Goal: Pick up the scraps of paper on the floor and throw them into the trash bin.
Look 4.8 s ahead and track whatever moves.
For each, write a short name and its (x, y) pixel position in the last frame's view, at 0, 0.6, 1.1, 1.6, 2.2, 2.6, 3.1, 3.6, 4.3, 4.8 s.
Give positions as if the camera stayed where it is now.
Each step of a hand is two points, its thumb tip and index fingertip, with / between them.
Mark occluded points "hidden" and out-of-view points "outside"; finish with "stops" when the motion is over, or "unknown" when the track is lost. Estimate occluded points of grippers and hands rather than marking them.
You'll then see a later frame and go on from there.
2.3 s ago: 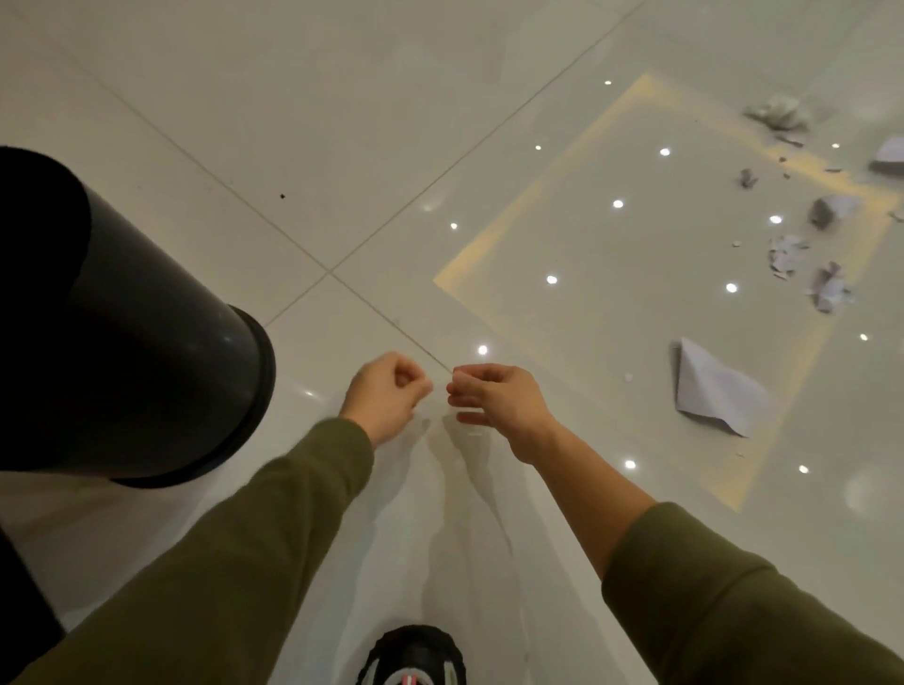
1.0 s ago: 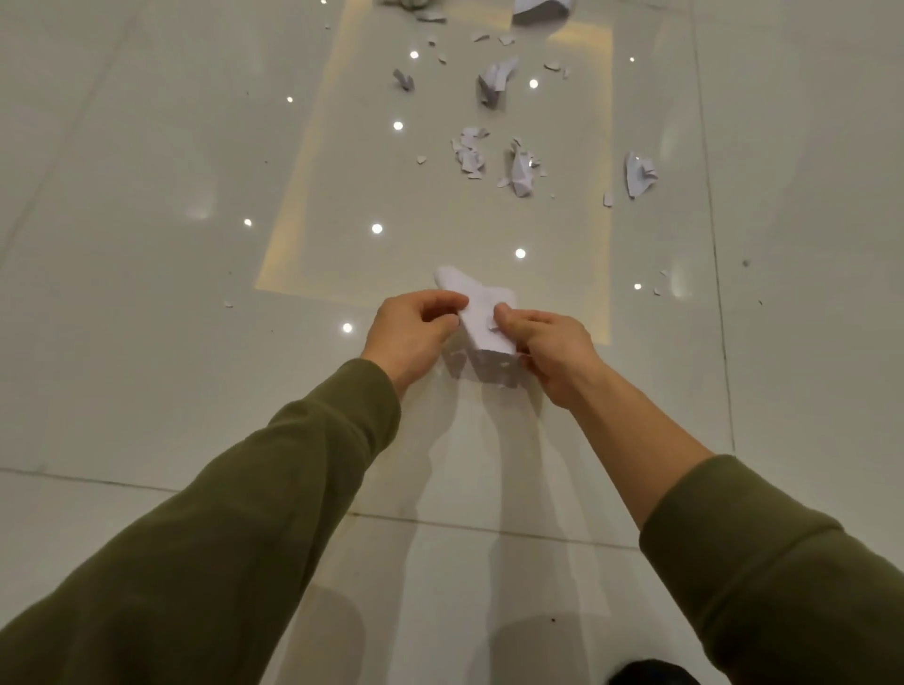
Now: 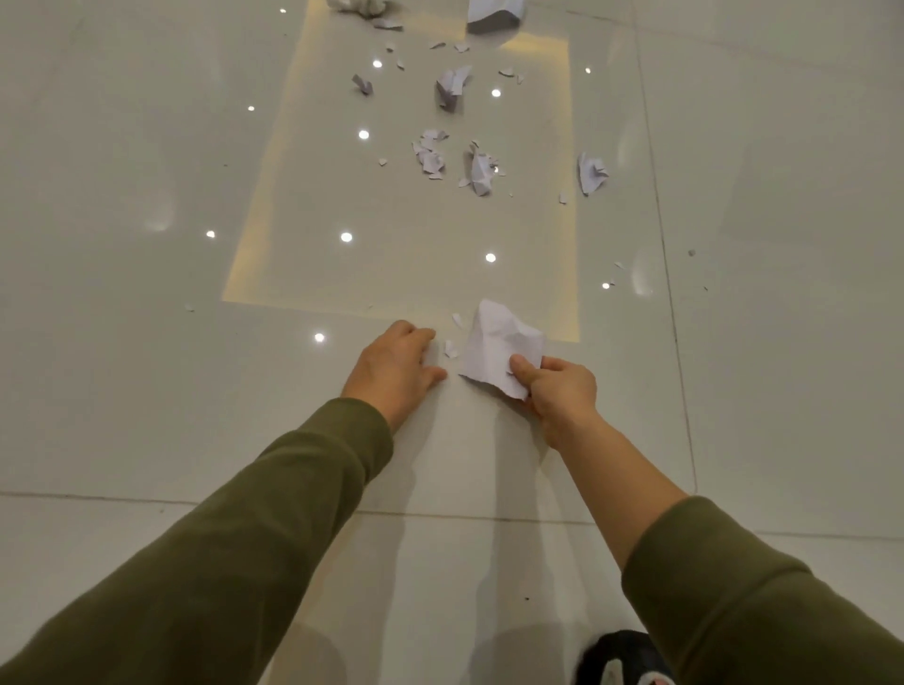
large white paper piece: (500, 347) (507, 336) (516, 324) (505, 311) (516, 315) (499, 324) (417, 231) hidden hidden hidden
few tiny paper flecks: (449, 347) (453, 319) (439, 334) (424, 349) (443, 340) (416, 313) (367, 264) hidden hidden hidden
left hand: (442, 358)/(428, 328) (439, 321)/(445, 313) (436, 326)/(447, 322) (415, 326)/(424, 329) (435, 322)/(436, 332) (429, 338)/(445, 334) (356, 239)/(373, 267) unknown
right hand: (511, 359)/(515, 363) (515, 351)/(517, 356) (524, 337)/(525, 341) (511, 329)/(508, 334) (520, 332)/(519, 336) (505, 339)/(505, 346) (429, 255)/(431, 260) unknown

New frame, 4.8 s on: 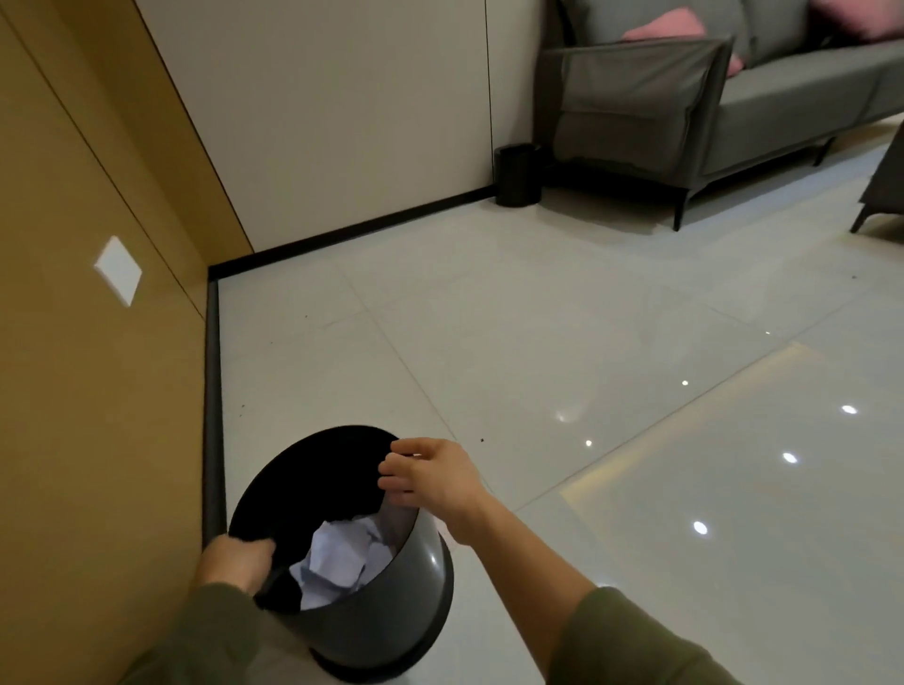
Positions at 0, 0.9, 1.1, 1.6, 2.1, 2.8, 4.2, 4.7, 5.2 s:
large white paper piece: (339, 552) (736, 412) (849, 440) outside outside (860, 424) (763, 422) hidden hidden
round dark grey trash bin: (346, 551) (718, 426) (813, 443) outside outside (833, 447) (751, 506) stops
left hand: (260, 551)/(238, 558) (595, 374)/(595, 378) (704, 392)/(697, 396) (899, 420)/outside (888, 410)/(898, 422) (769, 350)/(788, 366) outside outside outside
right hand: (391, 472)/(395, 463) outside outside outside outside outside outside outside outside

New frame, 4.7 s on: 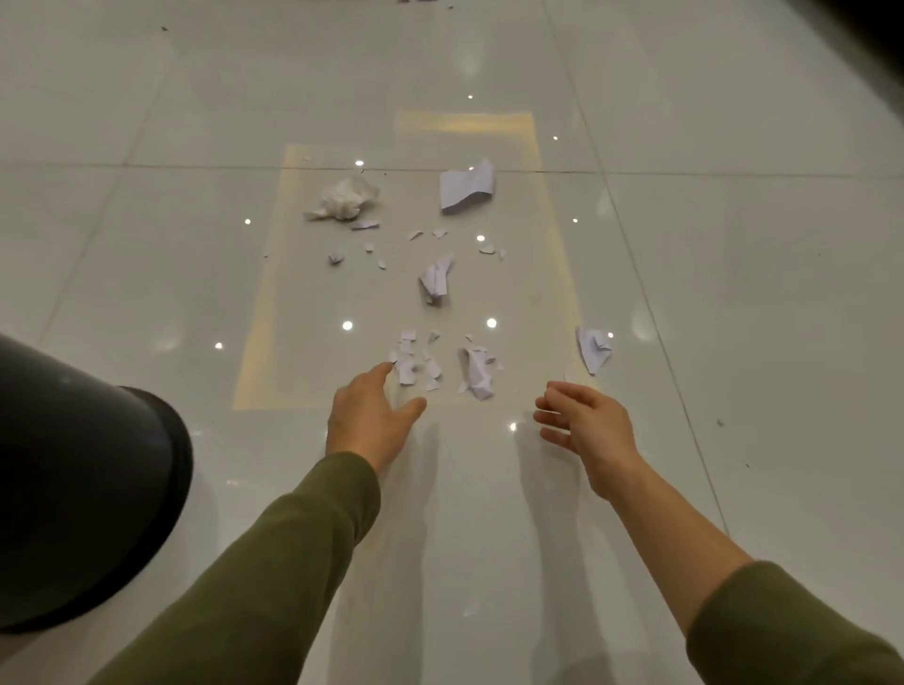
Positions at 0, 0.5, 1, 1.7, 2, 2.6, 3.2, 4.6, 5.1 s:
crumpled white tissue: (345, 199) (345, 199) (345, 199) (345, 199) (345, 199) (345, 199) (345, 199) (426, 246) (418, 254)
curled rectangular paper piece: (466, 186) (466, 186) (466, 186) (466, 186) (466, 186) (466, 186) (466, 186) (453, 192) (408, 202)
pointed paper scrap: (595, 349) (584, 345) (500, 353) stops
crumpled paper scrap: (479, 370) (479, 370) (479, 370) (479, 370) (447, 360) (456, 371) stops
bunch of small torn paper bits: (415, 362) (421, 339) (457, 371) (457, 371) (461, 351) (450, 355) (439, 359) stops
left hand: (421, 393)/(384, 358) (483, 392)/(444, 333) (513, 532)/(522, 482) (511, 498)/(532, 445) (474, 424)/(480, 370) (568, 299)/(563, 245) (389, 266)/(376, 235) (411, 258)/(428, 224) (270, 220)/(262, 214)
right hand: (546, 393)/(545, 386) (556, 363)/(584, 333) (630, 376)/(635, 360) (579, 447)/(600, 434) (477, 389)/(502, 374) (613, 264)/(619, 258) (513, 242)/(525, 236) (439, 207)/(458, 177) (421, 188)/(413, 173)

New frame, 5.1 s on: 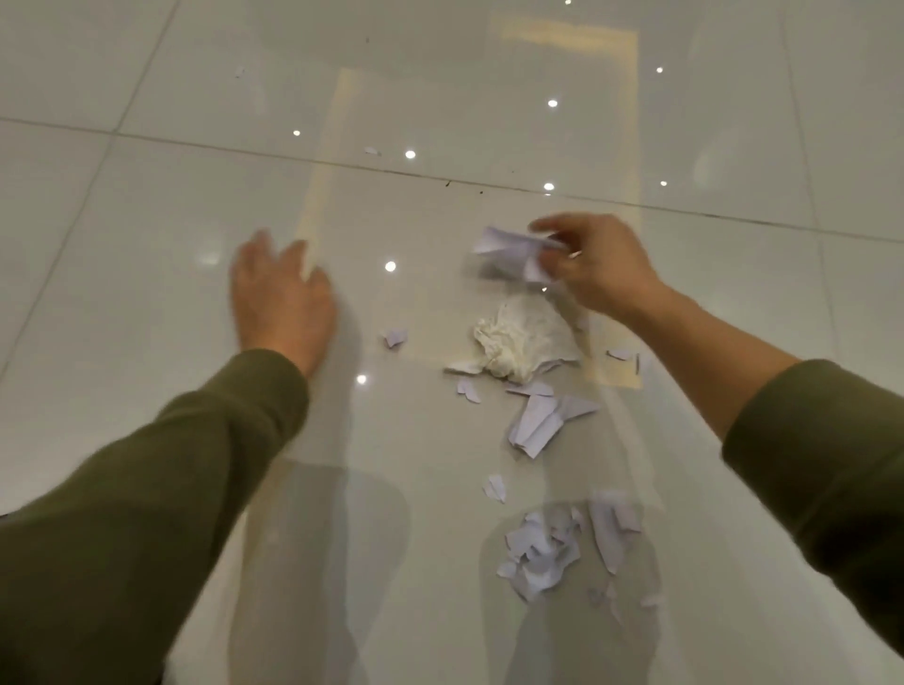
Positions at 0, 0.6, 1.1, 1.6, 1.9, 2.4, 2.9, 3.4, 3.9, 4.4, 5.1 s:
crumpled white tissue: (517, 343) (570, 474) (579, 479) (570, 482) (570, 482) (570, 482) (595, 491) (623, 447) (177, 40) hidden hidden
curled rectangular paper piece: (514, 253) (550, 435) (543, 397) (520, 268) (585, 313) (492, 343) hidden hidden hidden hidden hidden
folded paper scrap: (541, 421) (541, 421) (541, 421) (541, 421) (541, 421) (541, 421) (602, 568) (609, 524) (312, 339) hidden hidden
pointed paper scrap: (613, 527) (613, 527) (645, 552) (716, 330) (636, 328) (754, 407) (627, 558) hidden hidden hidden hidden
crumpled paper scrap: (544, 569) (544, 569) (544, 569) (544, 569) (544, 569) (544, 569) (563, 607) hidden hidden hidden hidden
bunch of small torn paper bits: (533, 537) (533, 537) (533, 537) (533, 537) (533, 537) (533, 537) (545, 553) (581, 529) stops
left hand: (307, 268)/(299, 247) (522, 450)/(538, 396) (537, 457)/(575, 401) (494, 275)/(501, 249) (547, 317)/(571, 300) (472, 349)/(488, 312) (560, 596)/(574, 451) (628, 509)/(622, 455) (335, 404)/(269, 220) unknown
right hand: (542, 246)/(532, 212) (592, 433)/(555, 402) (640, 559)/(664, 578) (709, 339)/(717, 315) (672, 338)/(656, 325) (749, 402)/(738, 399) (591, 601)/(606, 490) (603, 507)/(605, 461) (315, 390)/(236, 157) unknown

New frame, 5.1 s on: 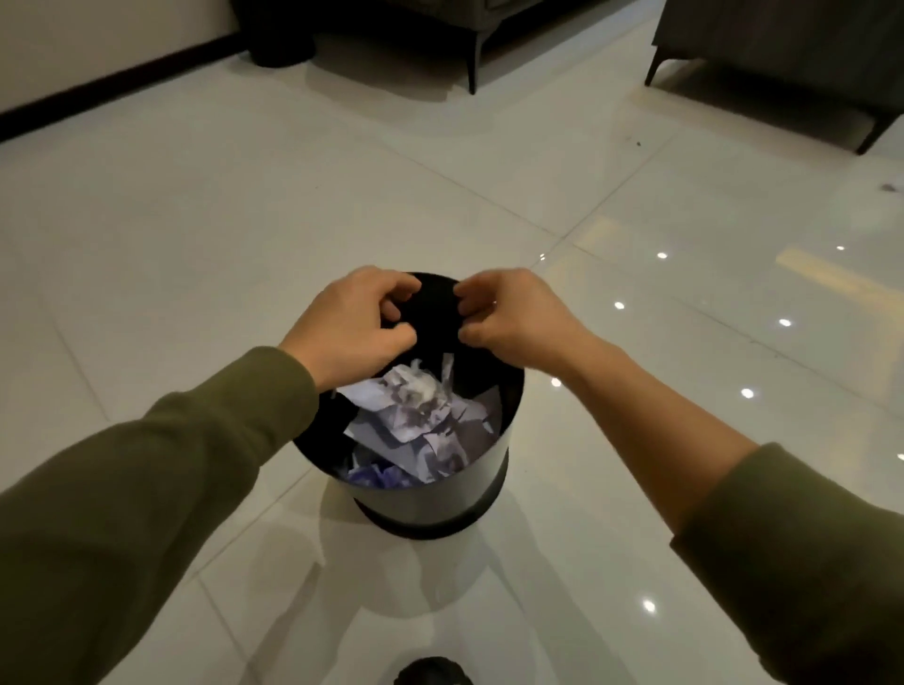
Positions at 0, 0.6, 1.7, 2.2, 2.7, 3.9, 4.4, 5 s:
bunch of small torn paper bits: (790, 607) (790, 607) (790, 607) (782, 588) (790, 636) (777, 654) (769, 647) (803, 657)
left hand: (409, 324)/(419, 280) (738, 382)/(737, 363) (750, 364)/(722, 314) (804, 544)/(819, 492) outside/(761, 577) outside/(813, 617) (764, 636)/(787, 584) (829, 675)/(827, 669)
right hand: (465, 332)/(452, 290) outside/(895, 439) (836, 530)/(837, 506) (798, 534)/(806, 507) outside/(830, 634) (811, 681)/(822, 642) outside/(813, 674) (794, 656)/(798, 641)

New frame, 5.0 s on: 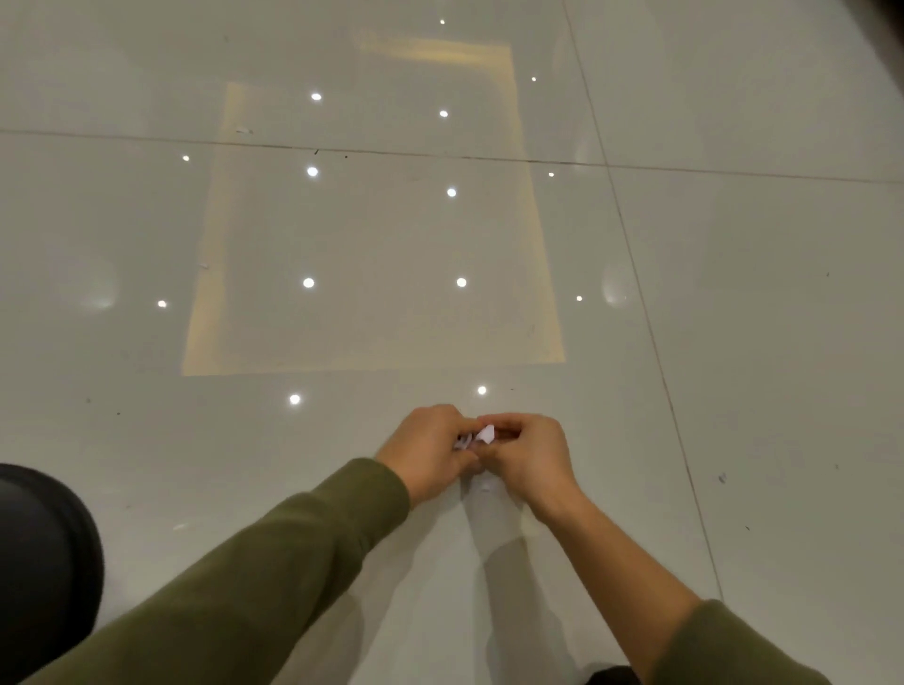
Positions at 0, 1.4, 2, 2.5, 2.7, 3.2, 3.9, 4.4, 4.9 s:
round dark grey trash bin: (45, 558) (45, 558) (45, 558) (45, 558) (45, 558) (45, 558) (45, 558) (45, 558) outside
left hand: (489, 444)/(492, 433) outside (197, 365)/(211, 315) (452, 445)/(453, 400) (471, 441)/(486, 421) (485, 454)/(485, 437) (51, 60)/(8, 16) unknown
right hand: (468, 446)/(467, 428) outside (215, 309)/(198, 262) (476, 474)/(485, 442) (483, 484)/(493, 463) (489, 467)/(486, 465) (64, 76)/(62, 89) unknown

